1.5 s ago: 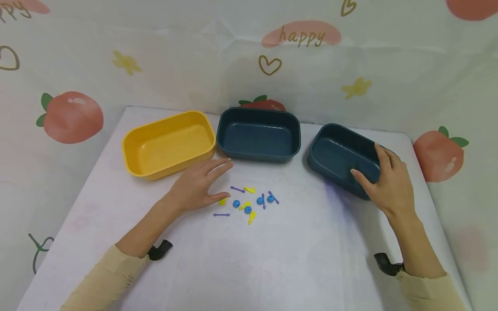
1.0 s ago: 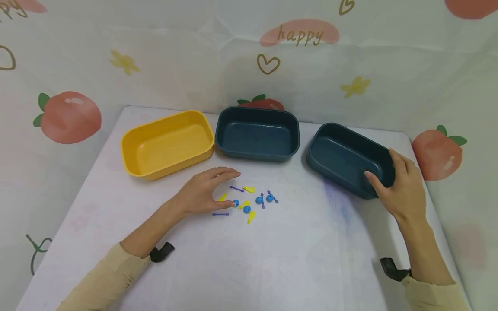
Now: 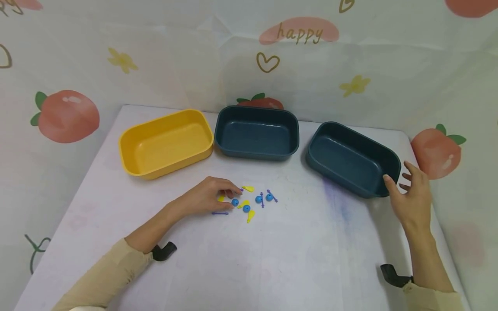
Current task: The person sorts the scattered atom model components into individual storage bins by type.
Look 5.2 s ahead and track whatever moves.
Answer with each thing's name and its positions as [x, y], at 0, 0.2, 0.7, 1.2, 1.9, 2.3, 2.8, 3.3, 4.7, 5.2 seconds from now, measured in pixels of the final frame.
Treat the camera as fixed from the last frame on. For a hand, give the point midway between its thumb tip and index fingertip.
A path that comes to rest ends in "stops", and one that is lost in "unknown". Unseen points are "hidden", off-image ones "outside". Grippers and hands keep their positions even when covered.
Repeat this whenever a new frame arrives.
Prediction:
small blue atom ball: [235, 202] [235, 202] [235, 203] [235, 201] [239, 196] [243, 189] [254, 174] [266, 165] [300, 137] [313, 134]
left hand: [235, 203] [235, 205] [237, 207] [237, 207] [238, 199] [242, 192] [253, 177] [265, 166] [299, 138] [312, 135]

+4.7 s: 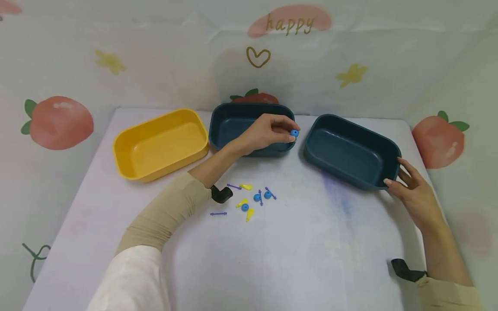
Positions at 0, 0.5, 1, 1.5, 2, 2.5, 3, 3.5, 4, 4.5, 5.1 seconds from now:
small blue atom ball: [294, 133] [307, 129] [323, 130] [331, 129] [339, 133] [343, 134] [354, 138] [354, 144] [351, 148] [345, 153] [349, 154]
left hand: [294, 134] [307, 130] [323, 130] [332, 131] [340, 134] [347, 134] [358, 137] [357, 144] [353, 148] [348, 154] [350, 147]

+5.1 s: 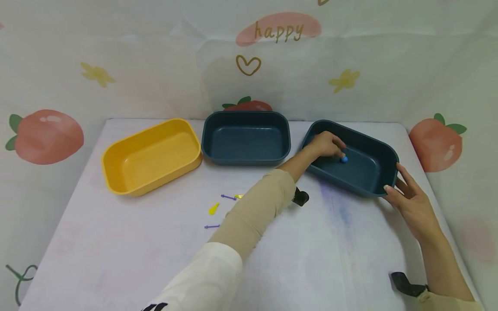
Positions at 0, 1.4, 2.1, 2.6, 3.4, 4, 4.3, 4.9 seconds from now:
left hand: [346, 152] [347, 151] [319, 173] [292, 189] [256, 199] [240, 215] [240, 220] [240, 224]

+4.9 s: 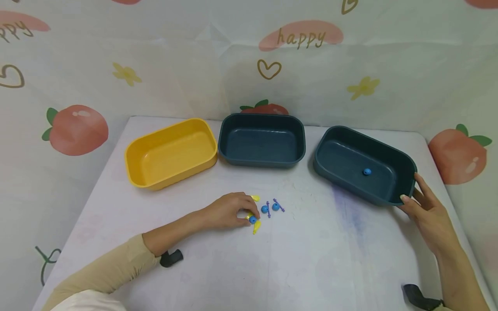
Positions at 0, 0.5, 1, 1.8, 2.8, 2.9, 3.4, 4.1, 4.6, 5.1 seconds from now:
small blue atom ball: [253, 220] [256, 216] [271, 198] [289, 186] [313, 161] [315, 159] [330, 149] [346, 145] [357, 149] [362, 152]
left hand: [253, 223] [255, 220] [270, 202] [288, 191] [314, 163] [317, 161] [332, 150] [347, 145] [358, 149] [363, 152]

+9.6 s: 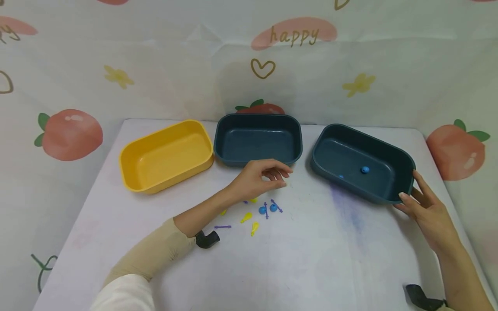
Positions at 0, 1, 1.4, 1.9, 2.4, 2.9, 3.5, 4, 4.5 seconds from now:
small blue atom ball: [262, 210] [262, 210] [262, 210] [263, 210] [264, 206] [269, 195] [287, 182] [304, 170] [320, 160]
left hand: [287, 179] [264, 206] [263, 210] [262, 213] [263, 210] [268, 198] [288, 185] [305, 173] [322, 162]

